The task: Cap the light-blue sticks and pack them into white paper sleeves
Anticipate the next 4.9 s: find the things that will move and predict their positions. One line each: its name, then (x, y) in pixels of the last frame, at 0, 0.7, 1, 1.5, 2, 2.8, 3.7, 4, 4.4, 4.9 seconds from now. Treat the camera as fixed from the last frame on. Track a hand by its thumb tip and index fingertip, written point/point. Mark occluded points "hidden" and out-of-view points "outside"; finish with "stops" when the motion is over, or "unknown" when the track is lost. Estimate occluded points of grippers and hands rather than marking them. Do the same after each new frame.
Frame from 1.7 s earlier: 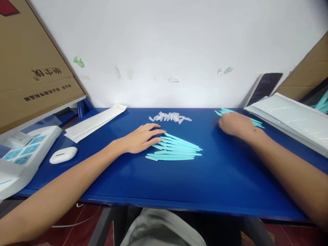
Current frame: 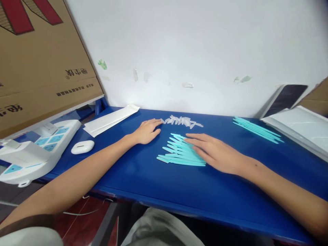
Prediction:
light-blue stick: (182, 137) (189, 135) (188, 137) (190, 137) (192, 125) (190, 132) (187, 135) stops
clear plastic cap: hidden (164, 121) (164, 122) (168, 128) (172, 131) (174, 132) (177, 133) stops
light-blue stick: hidden hidden hidden hidden hidden (188, 142) (188, 142) (188, 141) (190, 137) (189, 133)
clear plastic cap: hidden hidden hidden hidden hidden hidden hidden (169, 125) (167, 127) (173, 133)
left hand: (160, 129)/(163, 122) (166, 124)/(169, 118) (166, 125)/(169, 122) (169, 132)/(169, 131) (170, 133)/(168, 134) (170, 134)/(168, 134) (172, 133)/(170, 133) (168, 130)/(170, 129) (168, 129)/(163, 130) (171, 133)/(172, 134)
right hand: (194, 148)/(183, 141) (202, 140)/(202, 141) (204, 138)/(202, 141) (204, 138)/(205, 142) (205, 132)/(206, 136) (203, 133)/(204, 139) (196, 141)/(193, 140) (198, 144)/(196, 145) (198, 142)/(203, 147) (202, 134)/(201, 136)

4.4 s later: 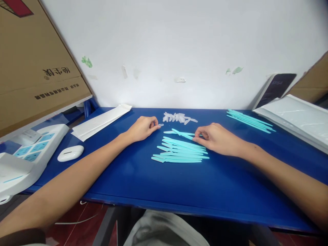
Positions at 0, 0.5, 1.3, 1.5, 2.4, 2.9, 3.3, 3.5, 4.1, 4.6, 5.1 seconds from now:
light-blue stick: (184, 135) (183, 130) (182, 133) (181, 127) (183, 133) (181, 132) hidden hidden hidden hidden hidden
clear plastic cap: (161, 125) (168, 131) (169, 132) (169, 124) (169, 132) (169, 132) hidden hidden hidden hidden hidden
pair of light-blue sticks: hidden hidden hidden hidden (182, 143) (182, 143) (184, 136) (183, 134) (184, 131) (184, 130) (184, 128)
pair of clear plastic caps: hidden hidden hidden hidden hidden (165, 119) (159, 123) (158, 126) (156, 128) (153, 128) (164, 123)
left hand: (162, 127)/(157, 129) (166, 131)/(167, 133) (166, 132)/(167, 134) (170, 125)/(170, 127) (164, 127)/(169, 123) (162, 128)/(168, 122) (150, 128)/(161, 129) (148, 128)/(161, 128) (155, 128)/(158, 130) (155, 131)/(153, 130) (165, 126)/(164, 124)
right hand: (193, 139)/(199, 143) (197, 131)/(196, 133) (194, 133)/(193, 136) (193, 131)/(188, 130) (194, 137)/(190, 136) (189, 146)/(182, 143) (189, 139)/(185, 137) (191, 136)/(186, 136) (193, 133)/(189, 130) (191, 133)/(191, 132) (192, 131)/(191, 130)

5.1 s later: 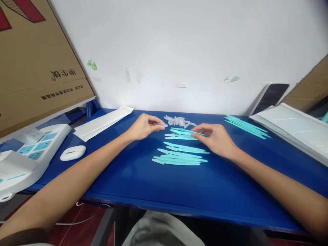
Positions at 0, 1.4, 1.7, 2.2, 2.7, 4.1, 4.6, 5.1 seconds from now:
pair of clear plastic caps: (165, 126) (165, 123) (166, 125) (167, 126) (170, 131) (173, 135) (173, 130) (170, 133)
left hand: (166, 129)/(165, 127) (165, 125)/(164, 131) (167, 126)/(165, 132) (170, 127)/(165, 134) (171, 132)/(167, 138) (179, 138)/(177, 142) (177, 135)/(179, 130) (154, 120)/(151, 126)
right hand: (191, 134)/(191, 134) (191, 133)/(192, 133) (191, 136)/(192, 132) (190, 138)/(190, 133) (188, 139)/(189, 137) (183, 142)/(187, 143) (189, 137)/(189, 138) (191, 138)/(182, 134)

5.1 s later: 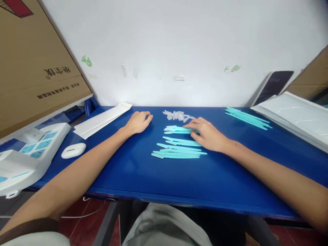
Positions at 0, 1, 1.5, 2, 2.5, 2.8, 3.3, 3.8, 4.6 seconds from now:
pair of light-blue sticks: (181, 140) (180, 143) (181, 125) (183, 124) (183, 122) (186, 117) (186, 118) (184, 122) (181, 127)
clear plastic cap: hidden hidden hidden (160, 118) (156, 126) (158, 123) (162, 118) (153, 129) (148, 126)
left hand: (152, 115)/(150, 121) (160, 122)/(162, 118) (160, 116)/(165, 108) (157, 122)/(162, 119) (156, 127)/(157, 127) (160, 125)/(163, 116) (159, 124)/(165, 120) (150, 123)/(149, 123) (147, 126)/(148, 126)
right hand: (191, 131)/(182, 128) (189, 144)/(190, 146) (192, 129)/(190, 131) (194, 127)/(186, 124) (193, 125)/(189, 124) (197, 120)/(193, 119) (198, 121)/(194, 120) (195, 125)/(191, 124) (193, 129)/(188, 129)

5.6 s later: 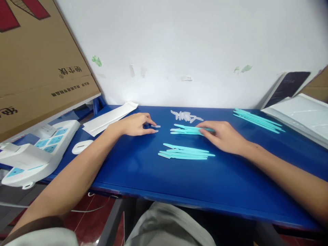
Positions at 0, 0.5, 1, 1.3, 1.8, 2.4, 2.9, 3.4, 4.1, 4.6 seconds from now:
clear plastic cap: (156, 126) (157, 126) (158, 125) (161, 120) (168, 119) (168, 118) (169, 118) (171, 120) (171, 123) (170, 123)
clear plastic cap: (155, 131) (156, 129) (157, 127) (161, 123) (170, 124) (170, 123) (171, 126) stops

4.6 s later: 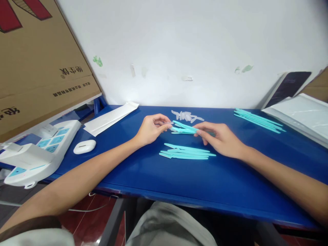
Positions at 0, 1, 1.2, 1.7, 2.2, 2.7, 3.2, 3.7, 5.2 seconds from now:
clear plastic cap: (171, 128) (173, 127) (175, 125) (177, 125) hidden hidden hidden hidden hidden
pair of light-blue sticks: hidden hidden hidden (186, 148) (186, 148) (185, 147) (183, 147) (185, 142) (187, 127)
clear plastic cap: hidden hidden hidden hidden hidden (175, 112) (172, 116) (156, 126) (161, 125)
left hand: (174, 126)/(170, 124) (174, 127)/(178, 113) (171, 124)/(168, 131) (170, 121)/(171, 123) (163, 122)/(164, 123) (167, 120)/(172, 111) (169, 120)/(173, 116) (156, 126)/(157, 127) (156, 123)/(161, 129)
right hand: (197, 131)/(192, 132) (198, 129)/(191, 128) (200, 128)/(193, 128) (200, 128)/(193, 126) (199, 132)/(196, 132) (195, 152)/(196, 152) (194, 149)/(187, 149) (196, 144)/(187, 143) (200, 130)/(189, 125)

